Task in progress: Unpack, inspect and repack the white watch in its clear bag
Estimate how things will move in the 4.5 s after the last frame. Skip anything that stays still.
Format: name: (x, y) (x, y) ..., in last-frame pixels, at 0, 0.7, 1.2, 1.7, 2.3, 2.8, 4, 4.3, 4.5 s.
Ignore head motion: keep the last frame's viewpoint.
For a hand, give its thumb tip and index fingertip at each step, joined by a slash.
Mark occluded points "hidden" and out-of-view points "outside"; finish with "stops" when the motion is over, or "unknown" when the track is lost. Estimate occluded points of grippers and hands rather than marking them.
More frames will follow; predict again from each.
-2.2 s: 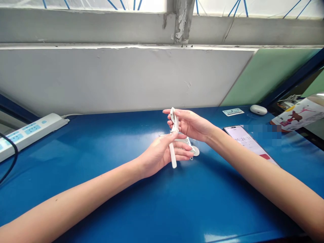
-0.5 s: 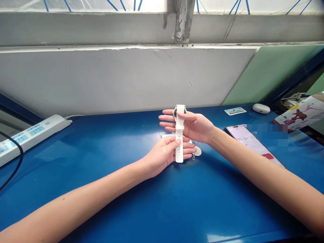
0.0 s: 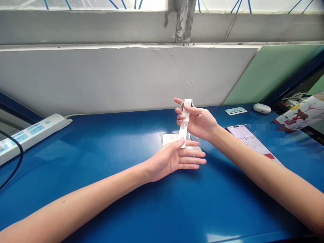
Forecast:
white wristwatch: (185, 118) (181, 117) (181, 126) (182, 127) (184, 130) (177, 118) (201, 132) (199, 135) (195, 137)
clear plastic bag with white label: (174, 140) (174, 140) (174, 140) (174, 140) (174, 140) (174, 140) (182, 142) stops
left hand: (186, 134)/(200, 146) (188, 133)/(190, 122) (184, 138)/(189, 142) (191, 138)/(194, 142) (193, 138)/(195, 145) (172, 131)/(176, 129) (182, 151)/(182, 135) (180, 148)/(181, 136) (180, 148)/(181, 136)
right hand: (184, 105)/(176, 101) (180, 108)/(176, 109) (177, 108)/(168, 110) (175, 108)/(168, 111) (174, 109)/(166, 112) (191, 119)/(181, 109) (209, 130)/(207, 128) (207, 130)/(205, 131) (199, 135)/(198, 134)

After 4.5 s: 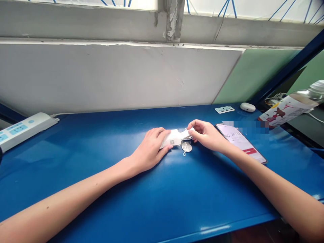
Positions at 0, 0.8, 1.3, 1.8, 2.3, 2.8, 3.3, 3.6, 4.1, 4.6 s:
right hand: (189, 132)/(189, 132) (188, 139)/(186, 137) (181, 138)/(181, 140) (180, 140)/(178, 132) (189, 139)/(178, 129) (187, 136)/(179, 132) (180, 145)/(176, 140) (181, 144)/(175, 143) (182, 146)/(172, 142) (182, 145)/(171, 144)

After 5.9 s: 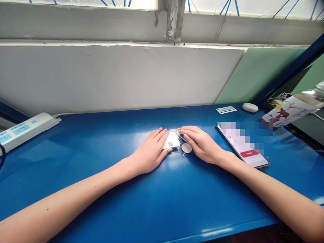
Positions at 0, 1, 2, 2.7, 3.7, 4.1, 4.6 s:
white wristwatch: hidden (188, 137) (176, 144) stops
clear plastic bag with white label: (172, 140) (186, 140) (176, 146) stops
left hand: (171, 149)/(171, 134) (168, 149)/(168, 126) (174, 156)/(171, 133) (173, 160)/(170, 132) stops
right hand: (185, 138)/(177, 135) (193, 123)/(191, 127) (184, 163)/(176, 133) (185, 163)/(178, 129) (187, 160)/(181, 128) stops

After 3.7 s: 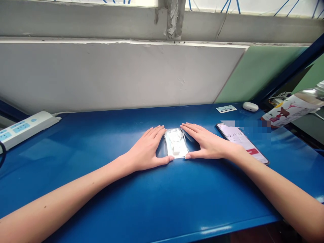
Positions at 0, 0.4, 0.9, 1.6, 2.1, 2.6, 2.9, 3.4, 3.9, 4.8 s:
clear plastic bag with white label: (176, 143) (176, 143) (176, 143) (176, 143) (175, 141) (172, 139) (173, 142) (173, 141) (173, 140) (173, 136)
left hand: (173, 159)/(168, 131) (173, 160)/(169, 131) (173, 159)/(168, 130) (174, 164)/(169, 131) (170, 150)/(168, 129) (171, 152)/(166, 128) (170, 155)/(170, 131) (171, 153)/(164, 130) (169, 149)/(165, 130) (167, 145)/(163, 124)
right hand: (187, 159)/(180, 127) (186, 159)/(180, 127) (185, 159)/(181, 126) (186, 159)/(180, 128) (185, 145)/(182, 128) (187, 139)/(185, 141) (186, 143)/(181, 128) (185, 149)/(180, 128) (185, 152)/(180, 128) (188, 136)/(183, 131)

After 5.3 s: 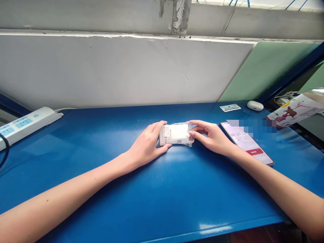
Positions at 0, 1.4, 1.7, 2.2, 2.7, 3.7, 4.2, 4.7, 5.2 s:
left hand: (169, 144)/(168, 124) (172, 145)/(168, 129) stops
right hand: (190, 133)/(186, 125) (188, 147)/(184, 125) (188, 148)/(185, 124) (189, 144)/(184, 127) (186, 137)/(180, 129) (189, 134)/(177, 132) (192, 135)/(179, 131) (190, 136)/(184, 135) (188, 137)/(183, 137)

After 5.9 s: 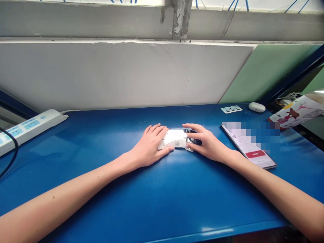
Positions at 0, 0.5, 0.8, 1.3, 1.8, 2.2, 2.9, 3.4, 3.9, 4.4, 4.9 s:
white wristwatch: hidden hidden (187, 138) (185, 139) (189, 136) (188, 136) (195, 123) (178, 128) (181, 135) (189, 113) (180, 134)
left hand: (173, 148)/(171, 133) (173, 148)/(170, 133) (172, 147)/(170, 132) (172, 149)/(170, 133) (172, 147)/(169, 132) (171, 148)/(170, 132) (170, 147)/(166, 130) (167, 138)/(164, 115) (170, 139)/(177, 137) (179, 133)/(187, 144) (187, 140)/(193, 151)
right hand: (187, 144)/(183, 141) (188, 142)/(184, 138) (193, 138)/(188, 136) (188, 143)/(185, 136) (192, 141)/(193, 137) (188, 143)/(185, 134) (197, 127)/(197, 109) (194, 131)/(187, 123) (191, 137)/(184, 132) (177, 111)/(184, 116) (177, 111)/(173, 123)

